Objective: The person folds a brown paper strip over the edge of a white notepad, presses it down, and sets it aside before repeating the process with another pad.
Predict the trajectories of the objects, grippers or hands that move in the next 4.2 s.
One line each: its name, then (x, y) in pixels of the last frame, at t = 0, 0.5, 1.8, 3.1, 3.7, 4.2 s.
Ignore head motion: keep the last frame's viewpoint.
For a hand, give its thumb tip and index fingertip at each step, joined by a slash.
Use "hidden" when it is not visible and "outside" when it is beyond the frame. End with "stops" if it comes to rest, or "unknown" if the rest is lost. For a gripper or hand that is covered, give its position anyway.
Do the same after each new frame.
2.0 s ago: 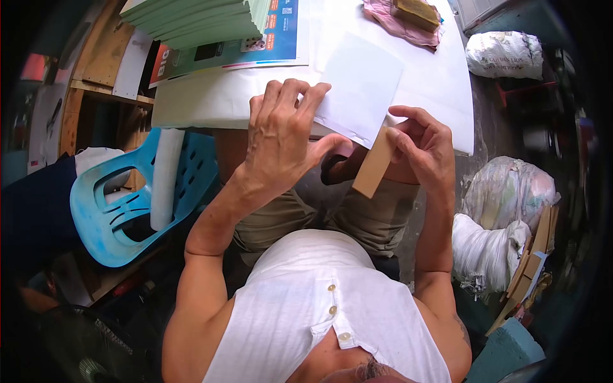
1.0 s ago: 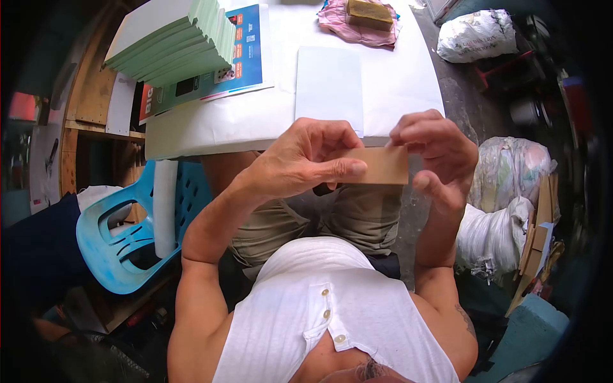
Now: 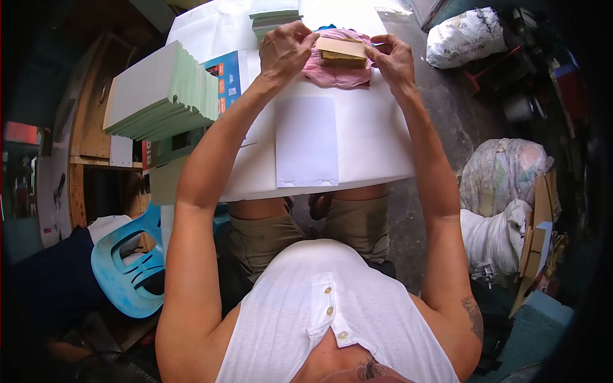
brown paper strip: (341, 47) (353, 50) (379, 64) (352, 49) (362, 59) (398, 83)
left hand: (319, 37)/(310, 36) (372, 92)/(361, 47) (378, 77)/(373, 55) (357, 87)/(368, 40) (359, 81)/(362, 32) (307, 33)/(303, 22)
right hand: (365, 47)/(370, 41) (366, 49)/(371, 43) (400, 63)/(411, 55) (367, 54)/(370, 64) (381, 66)/(382, 72) (421, 99)/(423, 98)

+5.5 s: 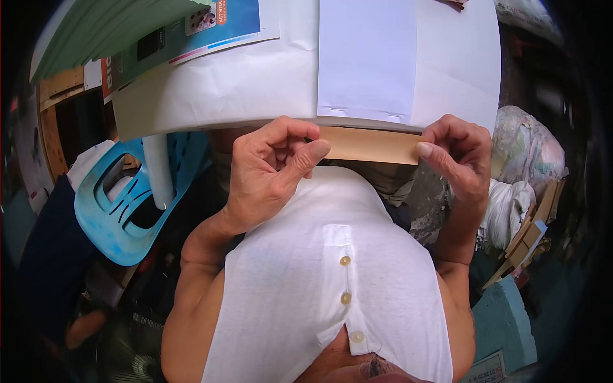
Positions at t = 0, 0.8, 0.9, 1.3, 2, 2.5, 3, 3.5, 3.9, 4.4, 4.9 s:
brown paper strip: (370, 146) (363, 134) (363, 134) (361, 136) (359, 135) (364, 134) (366, 132) (365, 131) (365, 125) (372, 121) (380, 93)
left hand: (324, 143)/(323, 138) (316, 120)/(313, 129) (316, 120)/(313, 130) (314, 118)/(310, 131) (314, 119)/(311, 130) (316, 118)/(311, 131) (317, 118)/(314, 131) (317, 117)/(314, 130) (318, 111)/(311, 128) (341, 106)/(324, 78) (369, 95)/(367, 56)
right hand: (418, 147)/(425, 151) (409, 126)/(412, 133) (408, 126)/(411, 133) (406, 129)/(409, 135) (405, 125)/(407, 133) (406, 124)/(411, 135) (408, 122)/(415, 136) (407, 121)/(414, 135) (407, 117)/(415, 134) (408, 108)/(428, 108) (388, 90)/(406, 79)

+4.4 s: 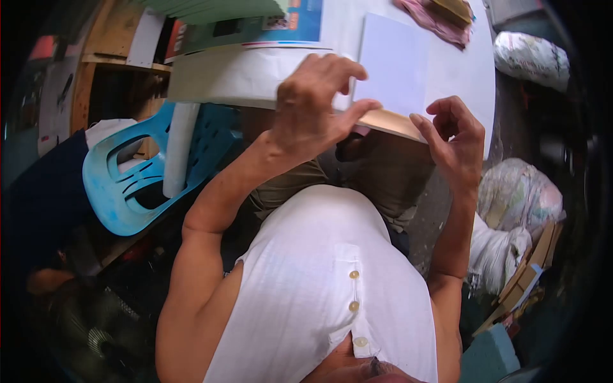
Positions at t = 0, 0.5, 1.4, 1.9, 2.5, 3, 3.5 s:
white notepad: (393, 67) (393, 67) (393, 67) (393, 67) (393, 67) (393, 67) (420, 145)
brown paper strip: (391, 123) (397, 108) (402, 111) (396, 114) (387, 117) (387, 117) (447, 167)
left hand: (369, 104)/(362, 78) (389, 109)/(390, 80) (388, 101)/(400, 83) (377, 101)/(396, 85) (406, 64)/(406, 34) (391, 39)/(398, 15) (413, 139)/(447, 98)
right hand: (418, 116)/(434, 118) (404, 106)/(418, 98) (419, 113)/(425, 107) (425, 123)/(428, 115) (426, 147)/(412, 143) (402, 154)/(406, 138) (426, 165)/(460, 153)

